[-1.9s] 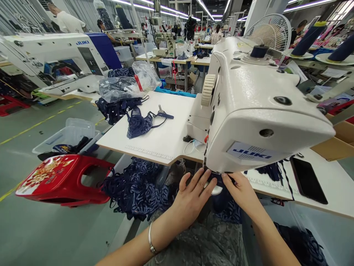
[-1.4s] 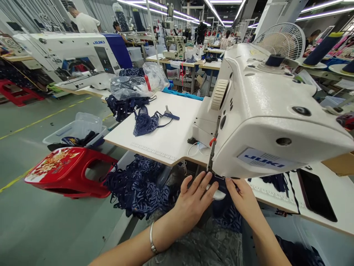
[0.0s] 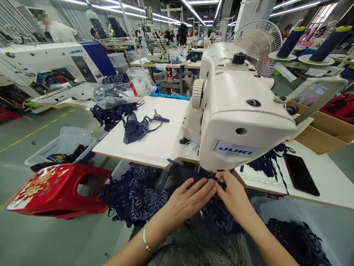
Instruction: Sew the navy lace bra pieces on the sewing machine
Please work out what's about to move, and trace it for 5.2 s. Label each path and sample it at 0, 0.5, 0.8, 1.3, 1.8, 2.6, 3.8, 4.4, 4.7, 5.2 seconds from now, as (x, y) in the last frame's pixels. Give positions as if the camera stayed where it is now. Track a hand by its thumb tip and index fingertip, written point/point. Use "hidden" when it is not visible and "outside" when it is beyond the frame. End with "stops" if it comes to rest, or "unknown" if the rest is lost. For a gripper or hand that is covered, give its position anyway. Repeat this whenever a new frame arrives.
navy patterned lace bra: (215, 211) (216, 206) (216, 205) (215, 203) (217, 200) (218, 200) (221, 206) (219, 206) (219, 201) (218, 200)
navy bra shoulder strap: hidden hidden hidden hidden (244, 161) (246, 158) (231, 170) (226, 172) (221, 172) (220, 173)
left hand: (199, 195)/(210, 188) (198, 192)/(210, 180) (196, 190)/(210, 179) (194, 189)/(210, 176) (193, 189)/(211, 178) (195, 188)/(212, 178) (213, 195)/(214, 184) (206, 195)/(212, 189) (208, 200)/(216, 192) (207, 200)/(216, 190)
right hand: (213, 179)/(215, 180) (220, 171)/(219, 168) (219, 170)/(218, 169) (219, 169)/(218, 170) (246, 150)/(243, 152) (260, 141)/(259, 145) (231, 165)/(229, 166) (222, 171)/(223, 165) (218, 171)/(218, 170) (217, 171)/(218, 167)

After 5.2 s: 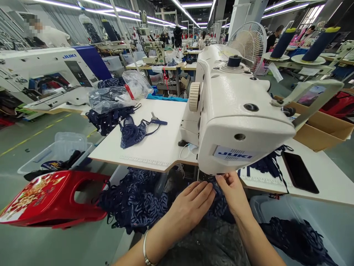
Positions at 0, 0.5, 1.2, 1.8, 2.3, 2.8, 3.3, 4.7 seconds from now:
navy patterned lace bra: (220, 203) (219, 203) (224, 201) (225, 200) (224, 199) stops
left hand: (208, 204)/(216, 193) (209, 203)/(217, 192) (222, 206)/(218, 186) (217, 199)/(217, 183) (216, 200)/(218, 185) (217, 200)/(218, 186) (216, 199)/(217, 183) (218, 197)/(216, 181)
right hand: (217, 173)/(218, 169) (217, 173)/(218, 166) (218, 171)/(215, 174) (213, 165)/(212, 165) (215, 167)/(213, 167) (215, 167)/(211, 167) (215, 167)/(211, 165) (212, 163)/(212, 158)

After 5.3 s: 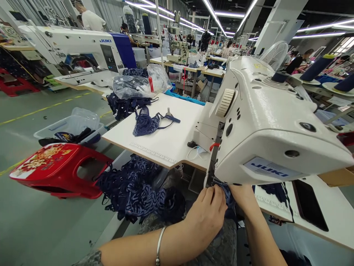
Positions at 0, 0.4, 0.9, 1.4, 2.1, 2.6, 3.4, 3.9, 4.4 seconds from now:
navy patterned lace bra: (231, 205) (231, 206) (232, 205) (230, 202) (201, 206) (191, 198) (193, 201) (218, 224) (216, 221)
navy bra shoulder strap: hidden hidden hidden hidden hidden (258, 198) (278, 218) (228, 208) (221, 213)
left hand: (224, 204)/(223, 188) (222, 205)/(225, 191) (227, 203)/(225, 189) (227, 202)/(224, 188) (178, 194)/(165, 203) (151, 172)/(145, 172) (144, 162)/(142, 164) (224, 212)/(227, 204) (215, 209)/(216, 214)
right hand: (223, 177)/(218, 169) (226, 175)/(220, 165) (224, 175)/(219, 174) (222, 173)/(217, 170) (224, 172)/(220, 165) (295, 199)/(304, 201) (336, 217)/(330, 217) (235, 211)/(229, 208) (227, 218)/(221, 219)

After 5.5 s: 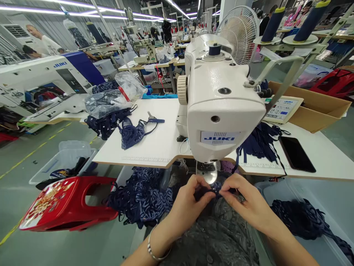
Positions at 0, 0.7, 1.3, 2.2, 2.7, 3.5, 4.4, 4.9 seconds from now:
navy patterned lace bra: (210, 192) (211, 197) (214, 203) (211, 185) (217, 180) stops
navy bra shoulder strap: (218, 191) (236, 195) (239, 204) (219, 167) (215, 167) hidden hidden hidden
left hand: (211, 194)/(209, 189) (213, 194)/(216, 193) (210, 195)/(215, 197) (202, 190)/(210, 182) (206, 190)/(214, 179) (210, 183)/(212, 171) (210, 183)/(211, 170) (210, 183)/(209, 170)
right hand: (223, 190)/(221, 189) (220, 192)/(221, 192) (222, 196)/(223, 198) (211, 172)/(213, 167) (215, 160)/(214, 160) (212, 154)/(209, 153) (211, 153)/(207, 152) (213, 156)/(208, 156)

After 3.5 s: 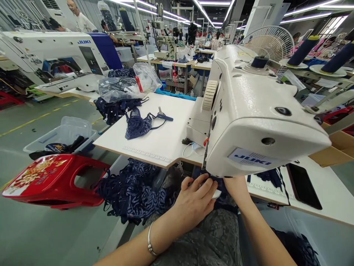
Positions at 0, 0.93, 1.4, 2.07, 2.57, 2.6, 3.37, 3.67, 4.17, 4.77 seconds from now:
navy patterned lace bra: (221, 194) (222, 193) (220, 192) (222, 195) (194, 212) (188, 208) (230, 221) (218, 219) (213, 216) (218, 204)
left hand: (213, 196)/(218, 185) (214, 197)/(217, 183) (214, 196)/(215, 182) (215, 197)/(217, 184) (177, 193)/(180, 199) (172, 189)/(173, 194) (214, 207)/(214, 205) (211, 212)/(205, 214) (213, 221)/(211, 205) (210, 198)/(219, 190)

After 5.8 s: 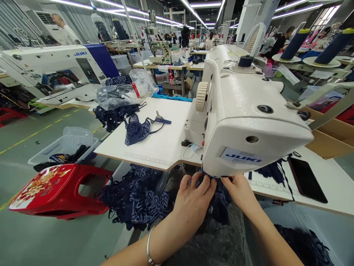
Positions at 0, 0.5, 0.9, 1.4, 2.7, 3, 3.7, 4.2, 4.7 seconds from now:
navy patterned lace bra: (219, 201) (220, 201) (218, 201) (220, 198) (220, 199) (220, 199) (220, 196) (225, 198) (233, 235)
left hand: (208, 190)/(215, 180) (207, 190)/(215, 180) (205, 189)/(213, 180) (224, 202)/(216, 181) (212, 197)/(216, 183) (213, 197)/(217, 183) (207, 193)/(212, 180) (228, 222)/(218, 184) (225, 205)/(227, 206)
right hand: (221, 173)/(220, 172) (221, 173)/(221, 175) (219, 173)/(220, 179) (221, 172)/(221, 177) (222, 175)/(225, 177) (222, 174)/(222, 175) (229, 169)/(224, 172) (237, 182)/(233, 180) (250, 169)/(244, 171)

